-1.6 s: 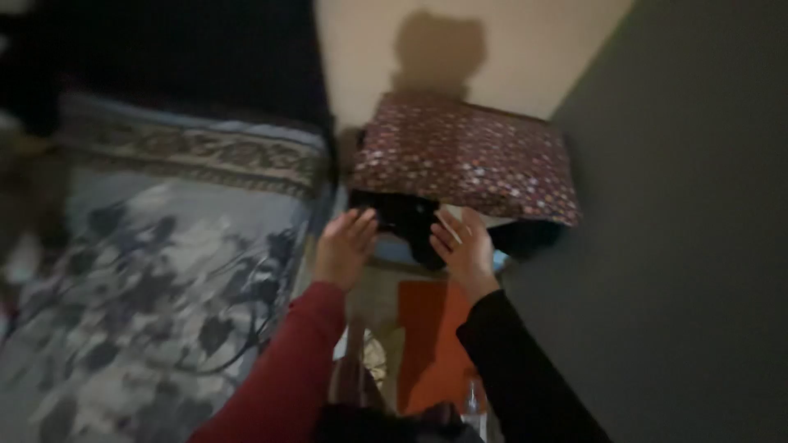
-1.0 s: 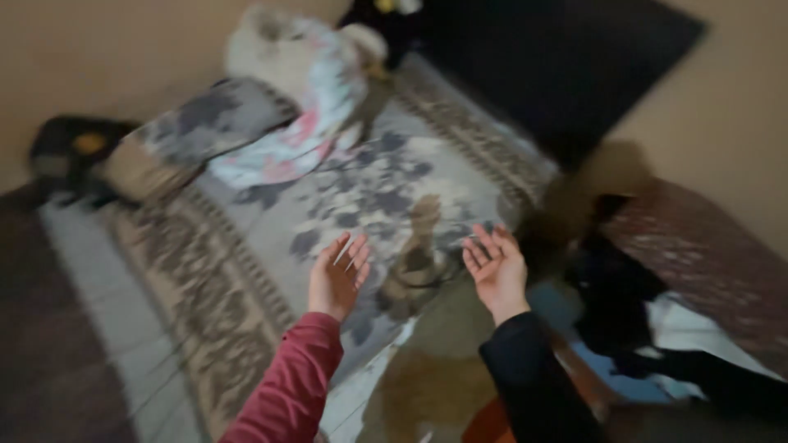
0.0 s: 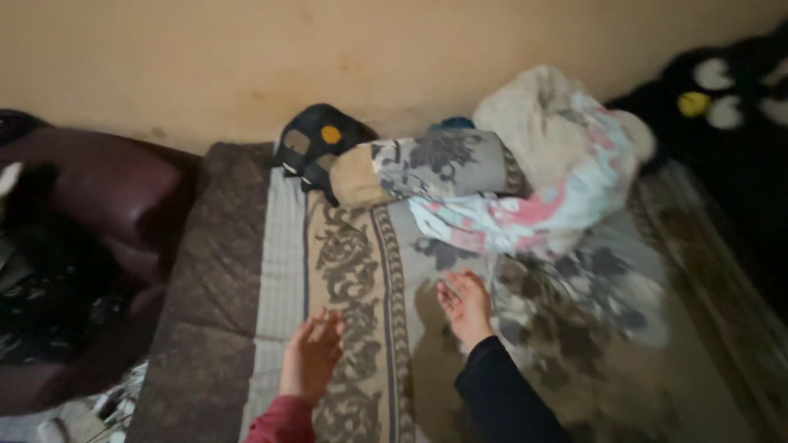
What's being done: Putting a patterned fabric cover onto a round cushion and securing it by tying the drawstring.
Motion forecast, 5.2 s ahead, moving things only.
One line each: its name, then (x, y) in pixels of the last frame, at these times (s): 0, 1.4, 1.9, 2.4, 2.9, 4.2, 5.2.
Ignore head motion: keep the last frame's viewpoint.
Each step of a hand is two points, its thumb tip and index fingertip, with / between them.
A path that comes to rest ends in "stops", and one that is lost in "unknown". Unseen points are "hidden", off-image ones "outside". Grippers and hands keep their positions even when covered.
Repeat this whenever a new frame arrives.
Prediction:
tan bolster cushion: (357, 175) (383, 195) (392, 176) (298, 334) (241, 332) outside outside
patterned drawstring cushion cover: (446, 166) (473, 176) (505, 206) (435, 310) (407, 274) outside outside
left hand: (308, 321)/(324, 310) (287, 290)/(301, 281) (271, 300)/(295, 285) (243, 339)/(282, 308) (175, 392)/(213, 340) outside outside
right hand: (461, 279)/(465, 273) (439, 180)/(439, 192) (528, 141)/(527, 155) (400, 248)/(376, 252) (332, 286)/(329, 288) outside outside

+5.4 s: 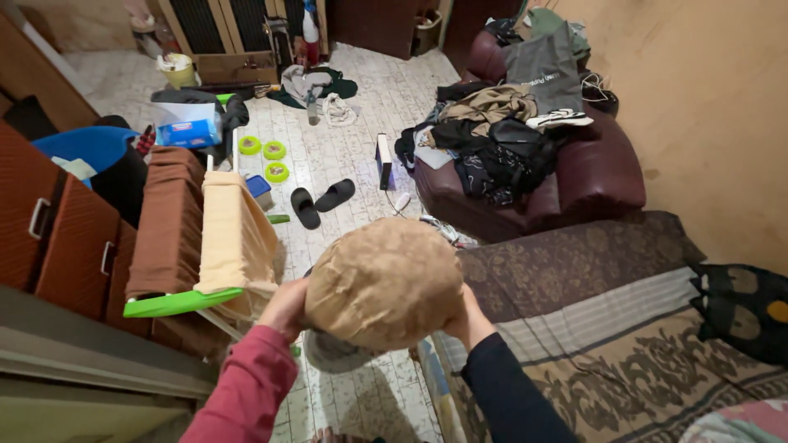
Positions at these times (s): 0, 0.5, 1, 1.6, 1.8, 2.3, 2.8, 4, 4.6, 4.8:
tan bolster cushion: (383, 283) (371, 292) (388, 284) (388, 282) (394, 285) (395, 313) (393, 298) (390, 377) (427, 289) (424, 294)
patterned drawstring cushion cover: (339, 352) (362, 380) (349, 353) (361, 349) (372, 360) (375, 388) (381, 354) (387, 342) (410, 341) (413, 329)
left hand: (320, 271)/(333, 279) (310, 281)/(309, 284) (326, 266)/(325, 275) (330, 262)/(328, 269) (337, 261)/(337, 268) (337, 279)/(342, 284) (332, 276)/(338, 289) (372, 364)/(355, 354) (407, 285)/(409, 281) (408, 283)/(410, 281)
right hand: (449, 269)/(426, 273) (426, 266)/(415, 262) (445, 261)/(435, 256) (451, 248)/(441, 249) (455, 251)/(447, 251) (462, 270)/(454, 271) (462, 269)/(455, 269) (419, 331)/(415, 331) (426, 321)/(454, 265) (444, 314)/(452, 297)

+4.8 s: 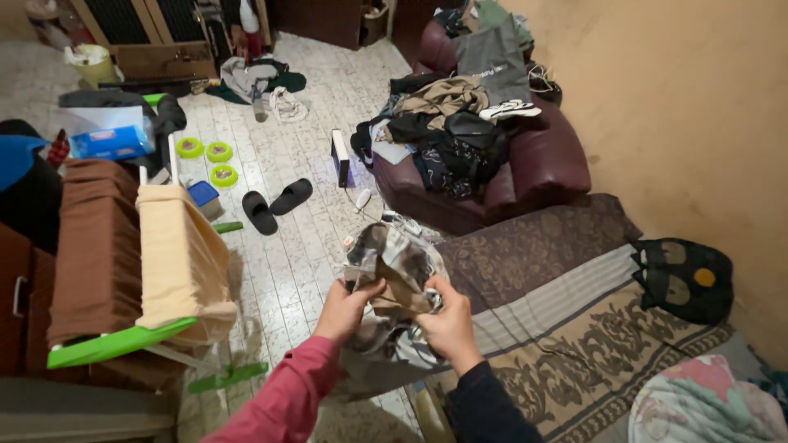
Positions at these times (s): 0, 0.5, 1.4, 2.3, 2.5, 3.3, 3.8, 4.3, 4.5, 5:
tan bolster cushion: (396, 293) (543, 223) (659, 193) (527, 338) (533, 344) (541, 354) (538, 357) (537, 367) (544, 368) (566, 360)
patterned drawstring cushion cover: (388, 330) (506, 276) (617, 240) (569, 242) (570, 247) (570, 253) (572, 252) (581, 296) (591, 309) (602, 306)
left hand: (379, 284)/(381, 281) (506, 206)/(499, 215) (642, 171)/(649, 173) (558, 258)/(544, 253) (562, 262)/(566, 256) (548, 227)/(565, 205) (557, 232)/(564, 241) (627, 215)/(631, 265) (645, 230)/(651, 285) (680, 255)/(700, 282)
right hand: (419, 312)/(425, 293) (577, 248)/(607, 236) (689, 215)/(720, 207) (599, 248)/(638, 222) (589, 259)/(630, 238) (594, 259)/(608, 260) (598, 263)/(610, 267) (613, 310)/(628, 296) (627, 328)/(648, 316) (620, 298)/(639, 289)

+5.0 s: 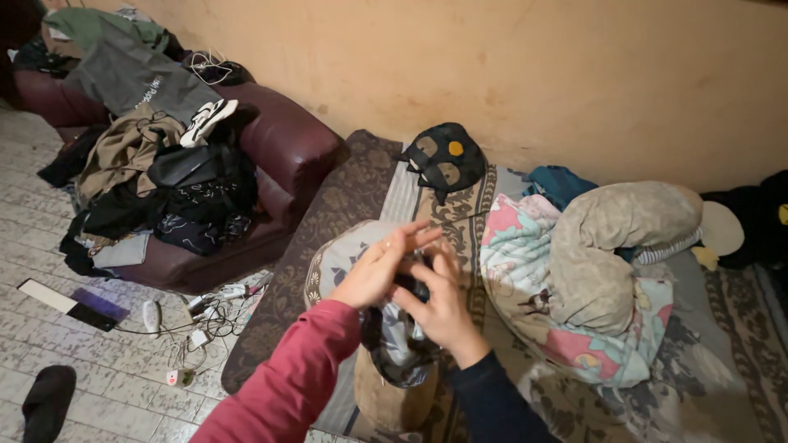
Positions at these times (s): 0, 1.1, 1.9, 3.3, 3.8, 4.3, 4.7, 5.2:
tan bolster cushion: (394, 396) (390, 391) (386, 391) (375, 405) (391, 347) (396, 370) (375, 366) (387, 344)
patterned drawstring cushion cover: (384, 314) (370, 292) (363, 300) (319, 328) (300, 332) (312, 333) (296, 324) (297, 342)
left hand: (395, 226)/(428, 223) (409, 302)/(412, 301) (390, 298)/(384, 304) (321, 339)/(324, 326) (316, 363)/(301, 342) (310, 324)/(292, 310) (289, 321)/(275, 307) (286, 371)/(275, 373)
right hand: (391, 293)/(398, 267) (452, 248)/(445, 251) (562, 165)/(549, 167) (339, 327)/(342, 293) (318, 342)/(322, 319) (318, 304)/(319, 289) (323, 296)/(329, 293) (304, 318)/(309, 321)

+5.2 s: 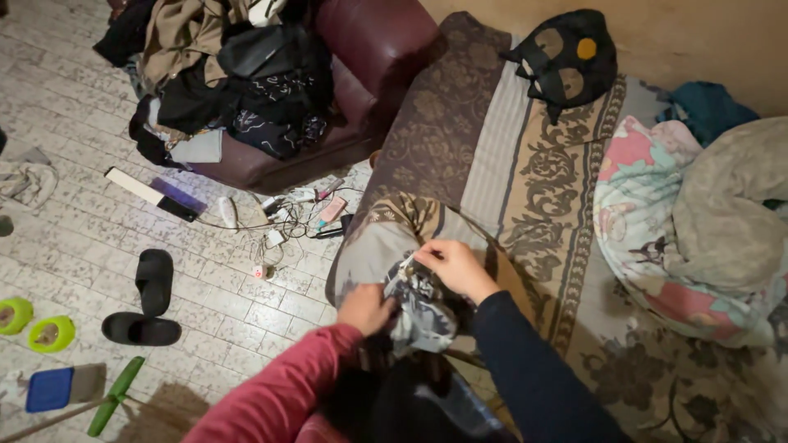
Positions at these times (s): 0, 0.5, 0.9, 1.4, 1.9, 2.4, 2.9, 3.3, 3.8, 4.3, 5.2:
tan bolster cushion: (507, 295) (526, 309) (527, 303) (526, 303) (538, 282) (541, 281) (550, 287) (539, 285) stops
patterned drawstring cushion cover: (406, 277) (411, 302) (404, 311) (407, 307) (427, 302) (429, 311) (434, 311) (430, 312) (427, 314) stops
left hand: (393, 302)/(379, 300) (395, 308)/(383, 320) (365, 296)/(368, 280) (389, 352)/(396, 323) (432, 346)/(426, 304) (435, 293)/(434, 299) (434, 292)/(432, 289) (424, 276)/(429, 272) (397, 250)/(405, 255) (353, 240)/(364, 246) (359, 237)/(369, 231)
right hand: (418, 256)/(421, 257) (412, 274)/(411, 276) (411, 282)/(408, 287) (428, 286)/(424, 289) (435, 281)/(435, 291) (451, 272)/(447, 278) (485, 237)/(502, 231) (435, 275)/(423, 275) (450, 271)/(447, 277) (499, 249)/(488, 255) (485, 252)/(480, 229)

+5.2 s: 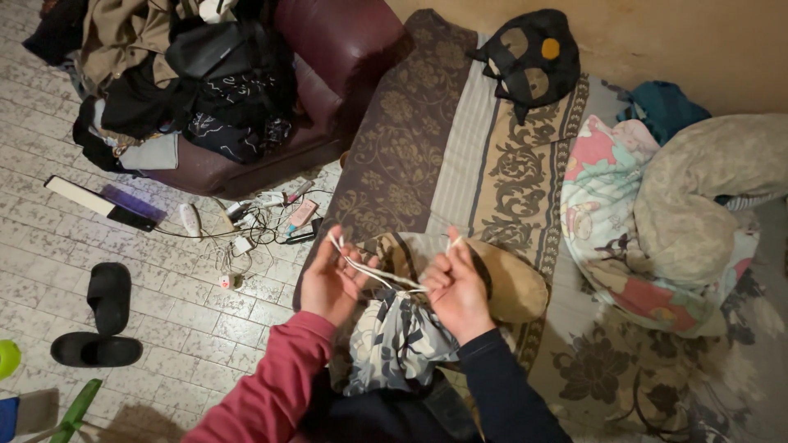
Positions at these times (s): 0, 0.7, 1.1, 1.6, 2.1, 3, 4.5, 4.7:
left hand: (324, 243)/(335, 235) (383, 269)/(390, 251) (387, 265)/(398, 256) (385, 266)/(393, 260) (381, 274)/(389, 267) (380, 271)/(389, 276) (350, 259)/(373, 262) (350, 255)/(390, 258)
right hand: (454, 250)/(449, 227) (403, 276)/(402, 258) (403, 270)/(399, 265) (391, 266)/(389, 271) (409, 257)/(406, 261) (402, 262)/(398, 265) (414, 270)/(412, 275) (416, 265)/(404, 265)

